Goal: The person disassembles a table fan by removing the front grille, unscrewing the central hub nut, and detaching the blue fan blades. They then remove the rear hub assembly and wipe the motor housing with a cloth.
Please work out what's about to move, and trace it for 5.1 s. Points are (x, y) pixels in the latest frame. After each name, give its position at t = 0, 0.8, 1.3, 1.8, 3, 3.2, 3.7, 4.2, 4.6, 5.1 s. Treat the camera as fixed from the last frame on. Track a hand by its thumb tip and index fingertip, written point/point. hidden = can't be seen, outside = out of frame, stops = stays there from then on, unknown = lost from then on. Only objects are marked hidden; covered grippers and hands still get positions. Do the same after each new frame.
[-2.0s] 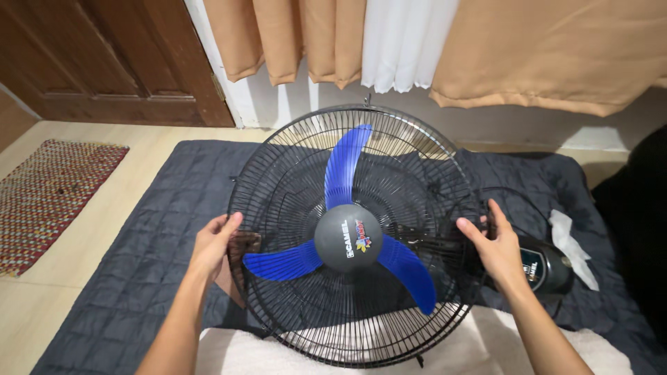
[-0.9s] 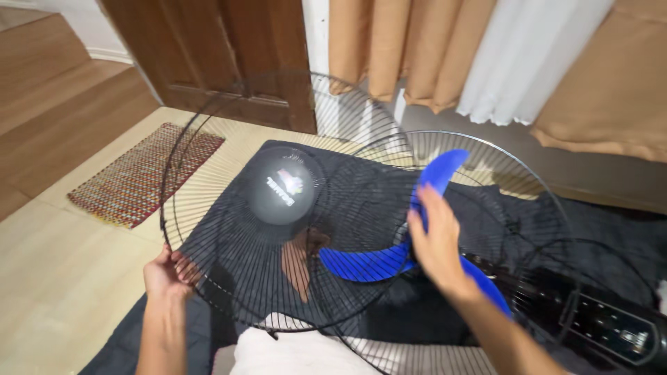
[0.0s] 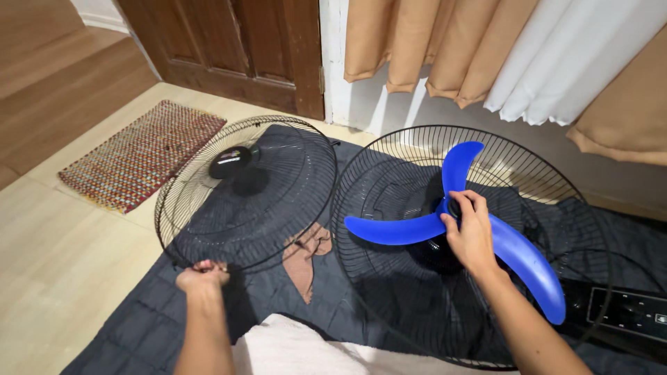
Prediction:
black wire front fan grille with logo: (240, 179) (270, 197) stops
round black hub nut: (454, 206) (454, 206) (454, 206) (454, 206) (452, 210) (453, 210) (442, 208) (445, 211) (443, 212) (441, 208)
left hand: (193, 270)/(197, 268) (231, 263)/(238, 265) (250, 249)/(224, 243) (320, 207)/(314, 187) (415, 237)/(410, 212) stops
right hand: (444, 217)/(454, 194) (442, 221)/(451, 197) (442, 220)/(452, 195) (439, 219)/(449, 197) (437, 216)/(451, 198) (436, 217)/(450, 199) (426, 204)/(447, 199) (431, 213)/(445, 205) (433, 223)/(443, 209) (430, 199)/(444, 201)

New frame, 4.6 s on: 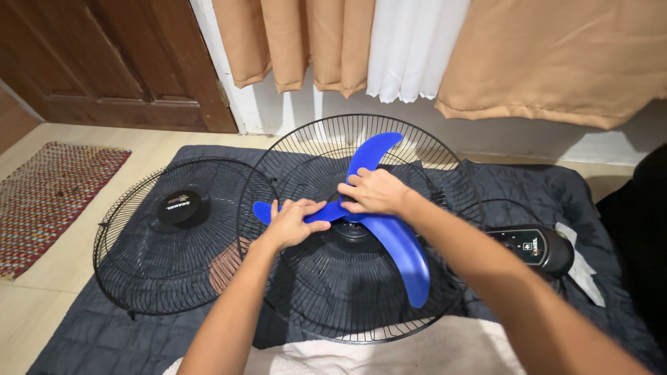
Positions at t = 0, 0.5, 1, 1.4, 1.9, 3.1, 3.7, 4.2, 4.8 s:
round black hub nut: (347, 195) (348, 191) (350, 190) (349, 190) (353, 187) stops
right hand: (346, 207)/(352, 192) (342, 185)/(354, 185) (342, 197)/(354, 187) (347, 198)/(346, 183) (344, 196)/(354, 180) (363, 187)/(352, 170) (362, 196)/(360, 172) (377, 190)/(366, 173) (363, 200)/(350, 170)

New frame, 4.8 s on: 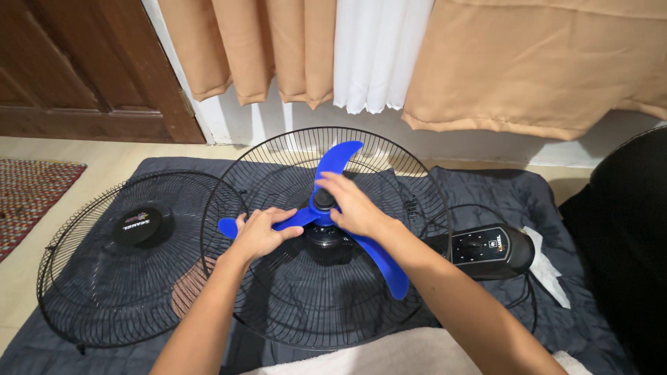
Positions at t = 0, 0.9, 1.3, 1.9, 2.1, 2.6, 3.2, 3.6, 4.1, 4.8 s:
round black hub nut: (324, 198) (325, 197) (326, 197) (325, 197) (325, 195) (325, 196) (327, 197) (325, 198) (343, 188) (347, 196)
right hand: (331, 211)/(316, 182) (322, 210)/(319, 181) (321, 199)/(321, 178) (328, 208)/(323, 179) (329, 204)/(331, 176) (322, 211)/(324, 177) (317, 208)/(329, 185) (322, 210)/(323, 182) (330, 181)/(331, 186) (360, 189)/(333, 184)

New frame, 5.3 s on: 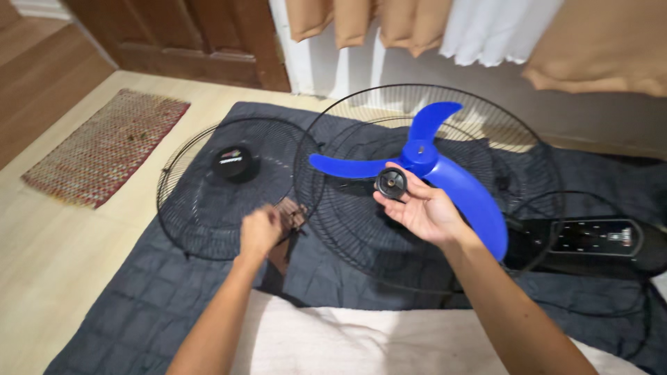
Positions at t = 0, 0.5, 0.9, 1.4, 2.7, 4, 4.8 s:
round black hub nut: (391, 183) (392, 184) (399, 179) (410, 176) (407, 161) (423, 161) (428, 165)
pinkish-brown cloth: (286, 227) (281, 221) (298, 230) (338, 222) (337, 229) (412, 235) (423, 235)
left hand: (277, 216)/(272, 215) (287, 236)/(270, 235) (269, 171)/(279, 170) (398, 176)/(393, 166) (397, 164)/(400, 158) (391, 168)/(403, 154) (399, 169)/(407, 161)
right hand: (408, 179)/(389, 165) (408, 182)/(390, 168) (415, 177)/(396, 161) (432, 168)/(409, 157) (422, 158)/(406, 144) (449, 157)/(426, 141) (455, 158)/(429, 147)

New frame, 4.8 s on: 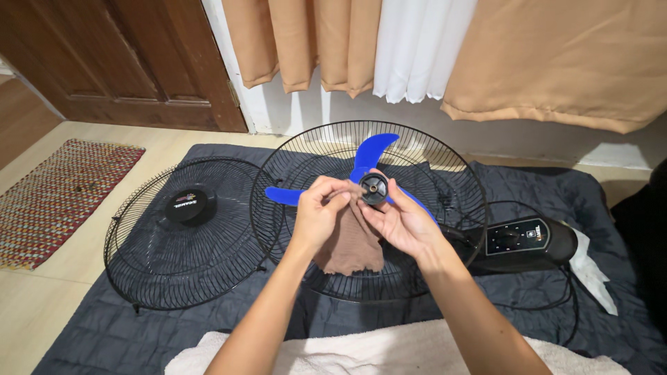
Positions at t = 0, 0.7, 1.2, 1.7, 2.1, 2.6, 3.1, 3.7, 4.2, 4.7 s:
pinkish-brown cloth: (350, 240) (353, 247) (345, 240) (346, 249) (348, 239) (352, 254) (353, 253) (351, 234) (361, 247) (359, 250)
left hand: (348, 195)/(354, 187) (361, 189)/(369, 179) (352, 192)/(360, 179) (351, 189)/(361, 181) (344, 193)/(354, 182) (372, 209)/(386, 186) (373, 200)/(379, 186) (358, 189)/(360, 193) (378, 191)/(379, 178) (373, 188)/(375, 175)
right hand: (394, 181)/(373, 173) (381, 181)/(364, 172) (388, 180)/(367, 176) (371, 184)/(358, 175) (392, 178)/(368, 173) (397, 175)/(376, 174) (388, 175)/(368, 172) (394, 176)/(383, 177) stops

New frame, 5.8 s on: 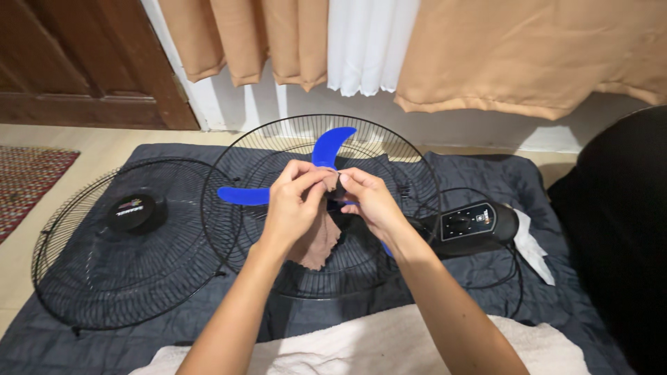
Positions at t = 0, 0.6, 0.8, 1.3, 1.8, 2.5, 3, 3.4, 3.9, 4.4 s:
round black hub nut: (338, 187) (337, 180) (343, 182) (343, 180) (342, 175) (342, 168) (352, 162) (339, 170) (316, 192) (277, 206)
pinkish-brown cloth: (317, 235) (324, 233) (327, 232) (326, 232) (329, 233) (343, 178) (337, 217) (328, 218) (254, 227) (269, 256)
left hand: (321, 183)/(328, 172) (323, 175)/(329, 168) (332, 179)/(339, 169) (329, 177)/(336, 167) (338, 182)/(345, 172) (353, 196)/(360, 178) (339, 174)/(345, 162) (326, 167)/(330, 156) (229, 185)/(227, 160) (282, 226)/(267, 195)
right hand: (343, 176)/(332, 178) (349, 171)/(335, 175) (349, 170)/(337, 174) (351, 170)/(341, 175) (352, 170)/(342, 174) (358, 170)/(354, 171) (362, 172)/(358, 171) (351, 177)/(350, 177) (331, 194)/(325, 191) (297, 208)/(290, 206)

